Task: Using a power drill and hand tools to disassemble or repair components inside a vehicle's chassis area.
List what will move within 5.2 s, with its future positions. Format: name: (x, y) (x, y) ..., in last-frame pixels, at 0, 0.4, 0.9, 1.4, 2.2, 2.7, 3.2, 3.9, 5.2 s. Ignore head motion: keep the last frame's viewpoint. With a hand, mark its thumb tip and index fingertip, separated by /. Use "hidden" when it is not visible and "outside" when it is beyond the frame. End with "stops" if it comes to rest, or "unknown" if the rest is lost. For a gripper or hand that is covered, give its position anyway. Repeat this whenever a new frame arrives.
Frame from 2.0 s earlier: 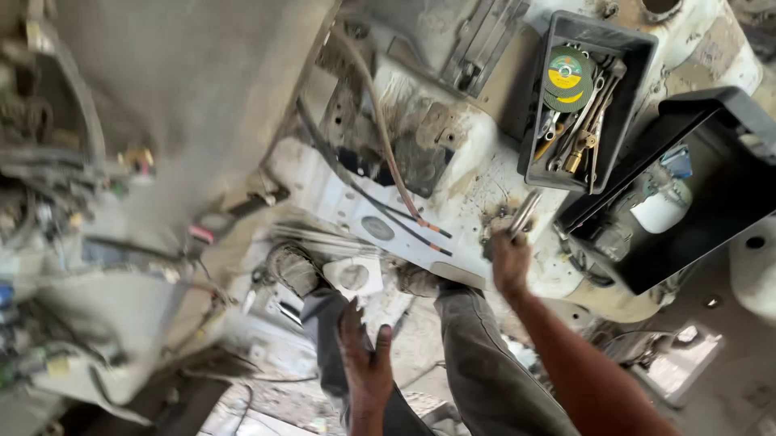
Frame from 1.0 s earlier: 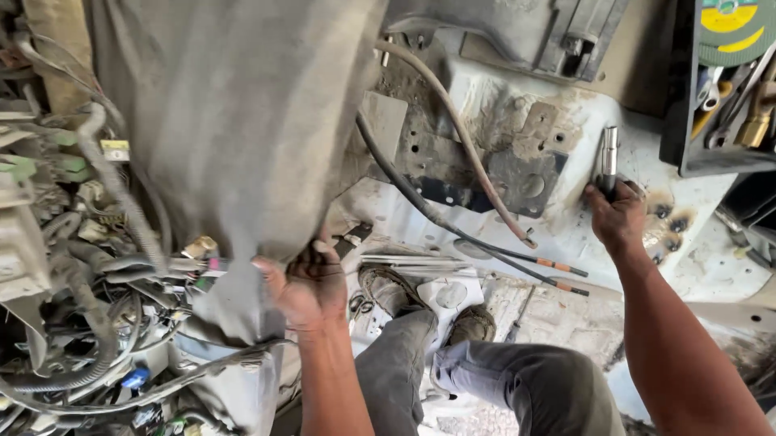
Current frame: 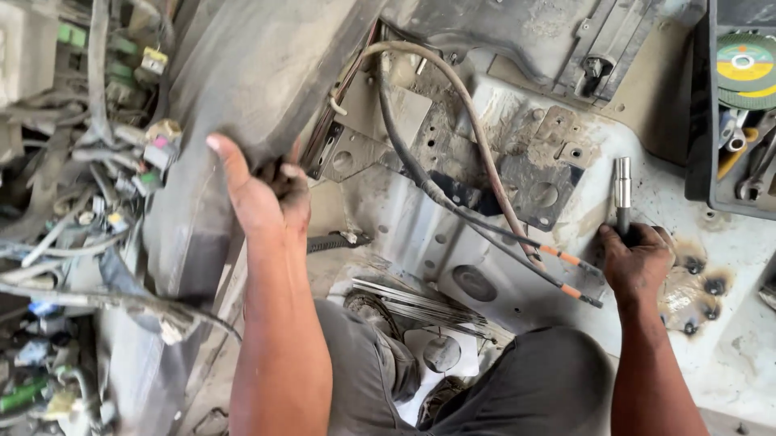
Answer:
cordless impact wrench: outside outside outside outside outside outside outside (565, 371) (482, 351)
extension bar with chrome socket: (623, 203) (608, 204) (585, 210) (550, 334) (248, 272) (279, 319) (388, 309) (421, 317) (333, 291)
short chrome socket: hidden hidden hidden hidden hidden hidden hidden (517, 295) (382, 202)
gray bench seat cushion: (236, 103) (244, 112) (236, 98) (262, 121) stops
left hand: (207, 141)/(250, 139) (224, 137)/(259, 129) (227, 143)/(287, 148) (434, 379)/(455, 350) (269, 287)/(265, 294) (300, 333)/(277, 344) (403, 336)/(407, 325) (440, 334)/(459, 345) (313, 361)/(356, 397)
right hand: (606, 229)/(619, 234) (591, 233)/(612, 231) (579, 245)/(596, 236) (529, 388)/(529, 378) outside outside outside outside/(483, 417) outside/(424, 415)

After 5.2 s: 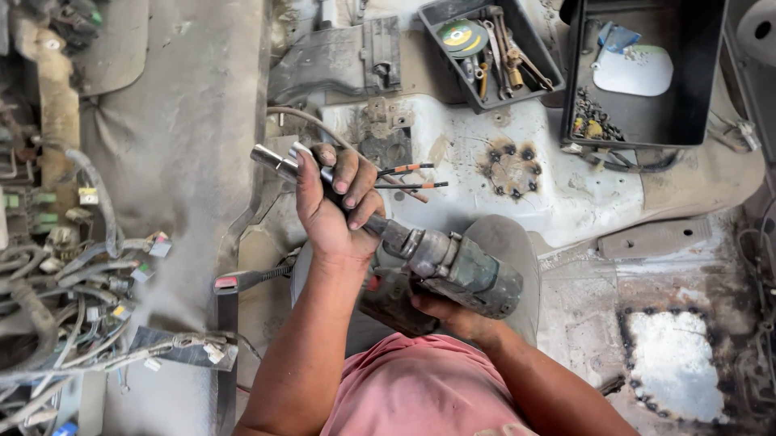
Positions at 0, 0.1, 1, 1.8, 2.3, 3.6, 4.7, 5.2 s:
cordless impact wrench: (451, 279) (454, 282) (708, 295) (522, 193) (350, 92) (435, 98) (410, 96) (410, 96)
extension bar with chrome socket: (297, 176) (316, 161) (732, 175) (397, 109) (244, 99) (251, 107) stops
short chrome socket: (303, 155) (316, 141) (601, 123) stops
gray bench seat cushion: (188, 182) (188, 182) (188, 182) (183, 187) (179, 165) (192, 163) (179, 154) (173, 162)
black forked cable with orange tips: (382, 179) (382, 179) (382, 179) (382, 179) (382, 179) (382, 179) (382, 179) (319, 91)
left hand: (297, 154)/(327, 164) (318, 143)/(345, 154) (585, 140)/(572, 115) (208, 222)/(229, 204) (206, 208)/(241, 206) (202, 213)/(223, 223) (189, 207)/(214, 216) (192, 213)/(229, 223)
right hand: (414, 303)/(413, 281) (412, 294)/(410, 268) (682, 312)/(693, 287) (520, 214)/(523, 183) (367, 121)/(361, 108) (428, 109)/(433, 91) (306, 149)/(313, 155) (355, 120)/(357, 114)

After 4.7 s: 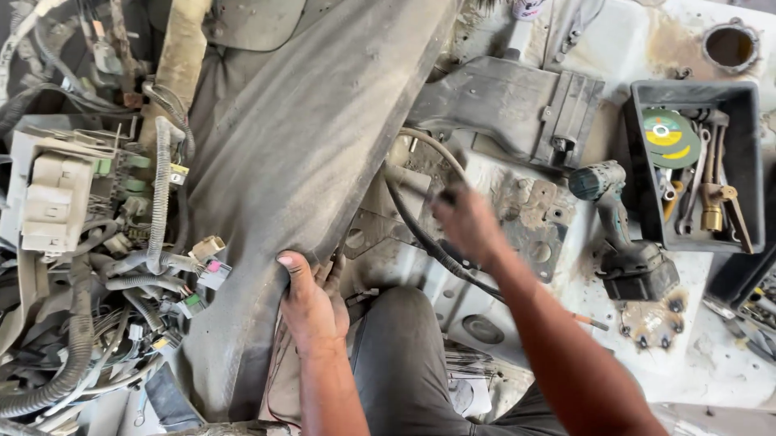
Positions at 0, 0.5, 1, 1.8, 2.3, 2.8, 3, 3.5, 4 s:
cordless impact wrench: (616, 224) (616, 224) (616, 224) (616, 224) (615, 192) outside outside outside (522, 332)
extension bar with chrome socket: (418, 189) (418, 189) (406, 159) outside (398, 429) outside hidden hidden outside
black forked cable with orange tips: (449, 260) (509, 171) (458, 256) stops
left hand: (282, 259)/(295, 243) (280, 258)/(307, 252) (287, 256)/(306, 246) (529, 369)/(512, 330) (384, 381)/(378, 378) (483, 391)/(466, 357) (532, 421)/(520, 381) outside/(523, 413) (461, 255)/(464, 236)
right hand: (434, 202)/(435, 206) (504, 184)/(508, 175) (419, 154)/(420, 158) (534, 344)/(536, 346) (599, 217)/(624, 198) outside outside outside (501, 321)/(506, 298)

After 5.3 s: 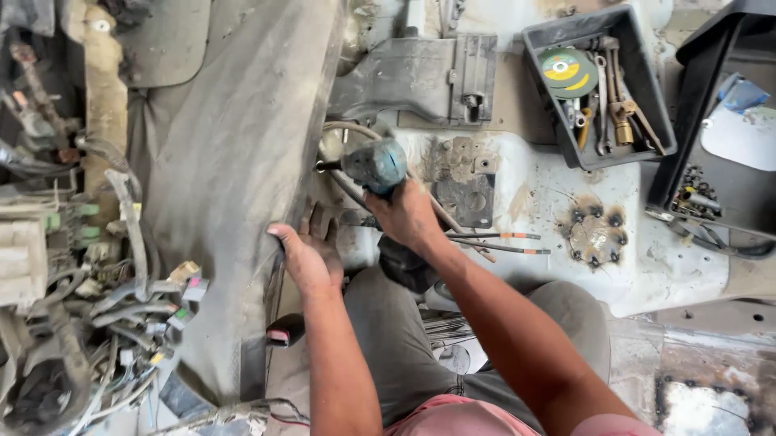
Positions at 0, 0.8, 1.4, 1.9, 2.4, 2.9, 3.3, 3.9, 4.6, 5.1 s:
cordless impact wrench: (386, 194) (392, 227) (368, 204) (349, 134) (353, 154) (340, 153) (354, 153) (351, 139) (356, 144) (361, 131)
extension bar with chrome socket: (330, 166) (338, 175) (325, 162) hidden hidden hidden hidden hidden hidden (325, 142)
gray bench seat cushion: (236, 170) (233, 172) (242, 164) (245, 155) (247, 137) (234, 142) (237, 148) (235, 155) stops
left hand: (267, 231)/(301, 199) (267, 230)/(290, 202) (266, 220)/(291, 206) (257, 207)/(270, 208) (258, 207)/(285, 180) (244, 194)/(273, 165) (254, 195)/(286, 170) (258, 196)/(289, 168) (261, 197)/(298, 171) (263, 195)/(300, 172)
right hand: (369, 196)/(374, 181) (376, 220)/(377, 223) (355, 204)/(367, 191) (354, 160)/(362, 118) (332, 179)/(332, 135) (330, 169)/(323, 125) (331, 165)/(331, 134) (335, 164)/(338, 146) (335, 156)/(319, 122) (351, 147)/(341, 118)

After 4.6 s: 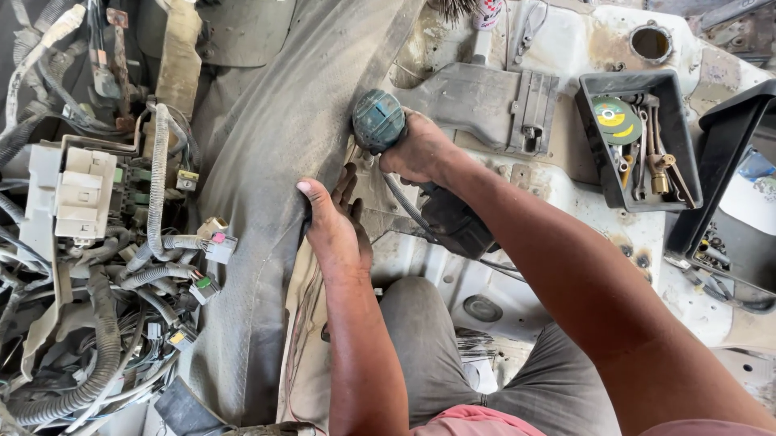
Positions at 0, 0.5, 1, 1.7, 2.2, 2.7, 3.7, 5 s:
cordless impact wrench: (406, 151) (415, 139) (449, 166) (519, 227) (608, 293) (631, 313) (640, 322) (643, 390)
extension bar with chrome socket: hidden (364, 145) (379, 150) (402, 151) (402, 151) (402, 151) (369, 130) (530, 233)
gray bench seat cushion: (279, 139) (280, 134) (285, 135) (286, 148) (281, 172) stops
left hand: (297, 186)/(336, 169) (301, 184)/(337, 170) (307, 187)/(324, 179) (355, 201)/(347, 201) (322, 164)/(311, 149) (619, 190)/(608, 179) (402, 132)/(374, 122) (507, 190)/(526, 200)
right hand: (376, 161)/(369, 122) (398, 155)/(393, 123) (423, 174)/(423, 138) (505, 219)/(496, 199) (597, 286)/(590, 257) (641, 301)/(627, 275) (644, 308)/(641, 274) (608, 387)/(617, 328)

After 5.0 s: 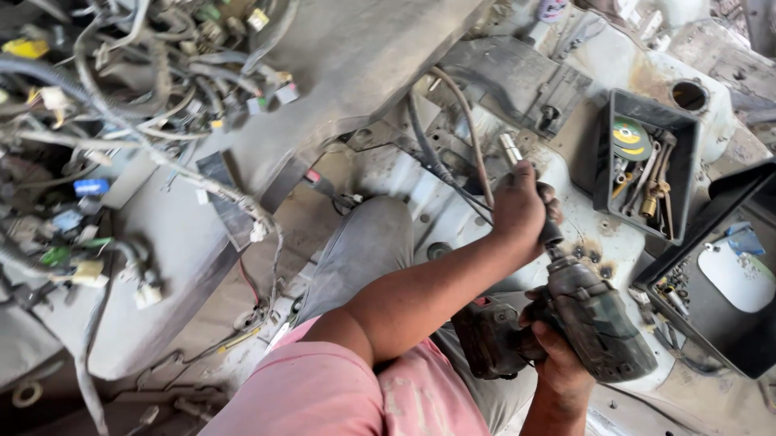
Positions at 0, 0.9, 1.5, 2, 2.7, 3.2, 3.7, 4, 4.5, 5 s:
cordless impact wrench: (564, 333) (589, 288) (523, 236) (531, 232) (530, 229) (508, 207) (451, 172) (455, 164) (458, 159) (453, 149)
extension bar with chrome socket: (529, 194) (531, 162) (473, 139) (487, 143) (482, 142) (472, 124) (446, 109) (455, 98) (454, 91) (450, 92)
black forked cable with orange tips: (449, 179) (449, 179) (449, 179) (489, 141) (458, 149) (458, 149) (458, 149) (492, 170) (481, 187) (496, 174)
left hand: (525, 159)/(535, 175) (539, 152)/(547, 174) (481, 150)/(493, 162) (496, 173)/(497, 175) (430, 168)/(430, 170) (404, 130)/(393, 117) (399, 128)/(397, 119) (418, 118)/(422, 126) (421, 137)/(419, 128) (428, 153)/(433, 139)
right hand: (538, 323)/(564, 283) (590, 261)/(577, 250) (529, 241)/(533, 198) (538, 229)/(540, 201) (537, 226)/(539, 197) (510, 194)/(509, 173) (447, 160)/(452, 149) (448, 155)/(454, 139) (447, 151)/(455, 137) (445, 138)/(453, 121)

